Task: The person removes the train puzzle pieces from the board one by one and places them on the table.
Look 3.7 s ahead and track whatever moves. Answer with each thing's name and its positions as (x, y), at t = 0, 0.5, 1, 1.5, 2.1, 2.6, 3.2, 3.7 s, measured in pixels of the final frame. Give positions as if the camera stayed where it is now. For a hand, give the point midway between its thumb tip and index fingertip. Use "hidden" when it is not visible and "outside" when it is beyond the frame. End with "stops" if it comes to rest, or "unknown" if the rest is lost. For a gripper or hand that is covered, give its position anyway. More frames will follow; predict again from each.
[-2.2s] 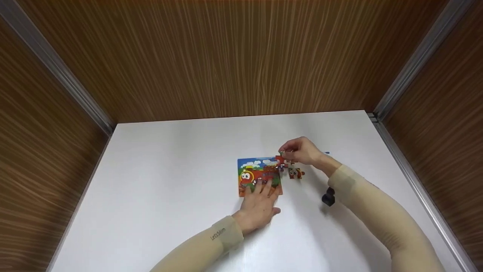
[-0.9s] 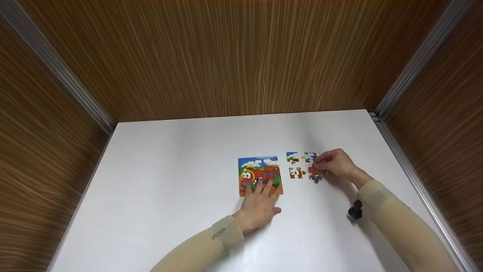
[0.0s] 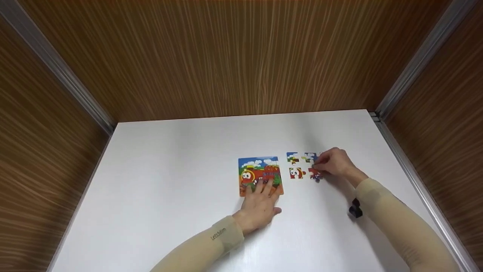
red and green train carriage puzzle piece: (273, 175) (273, 175) (273, 175) (273, 175) (273, 175) (273, 174) (272, 173) (277, 155)
right hand: (317, 164) (316, 164) (305, 158) (286, 162) (277, 170) (277, 170) (277, 169) (284, 150)

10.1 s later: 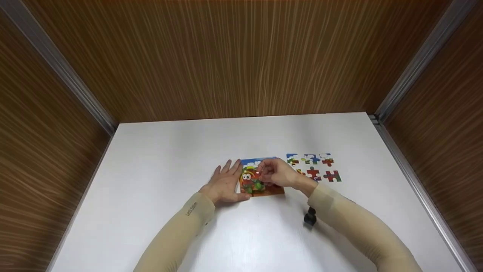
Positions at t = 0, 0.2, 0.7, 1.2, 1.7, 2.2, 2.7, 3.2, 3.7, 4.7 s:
corner puzzle piece with green bush and red tab: (257, 184) (264, 183) (282, 181) (293, 186) (298, 192) stops
right hand: (263, 174) (270, 173) (288, 172) (298, 176) (303, 182) (304, 185) (303, 186) (300, 182) (288, 179) (267, 183)

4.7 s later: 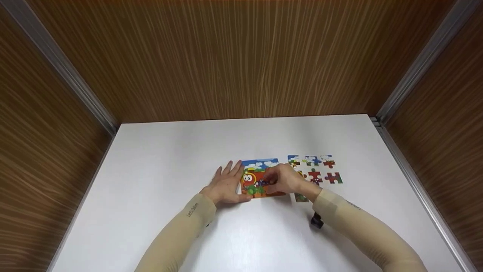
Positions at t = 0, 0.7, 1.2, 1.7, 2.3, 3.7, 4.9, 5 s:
green and orange edge puzzle piece: (262, 191) (261, 191) (259, 189) (264, 187) (283, 184) (320, 193) stops
right hand: (268, 184) (265, 185) (264, 184) (271, 182) (292, 180) (326, 184) (325, 188) (325, 188)

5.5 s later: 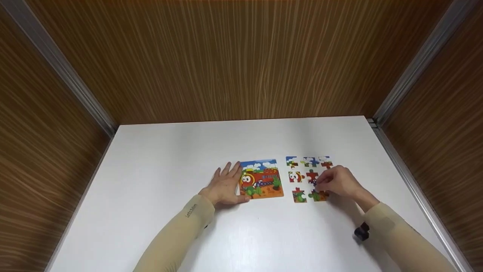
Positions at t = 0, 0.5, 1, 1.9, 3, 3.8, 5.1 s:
orange corner puzzle piece with dark rock: (275, 190) (275, 190) (275, 190) (275, 191) (275, 190) (284, 182) (326, 186)
right hand: (319, 184) (304, 179) (289, 178) (276, 184) (277, 183) (285, 176) (327, 176)

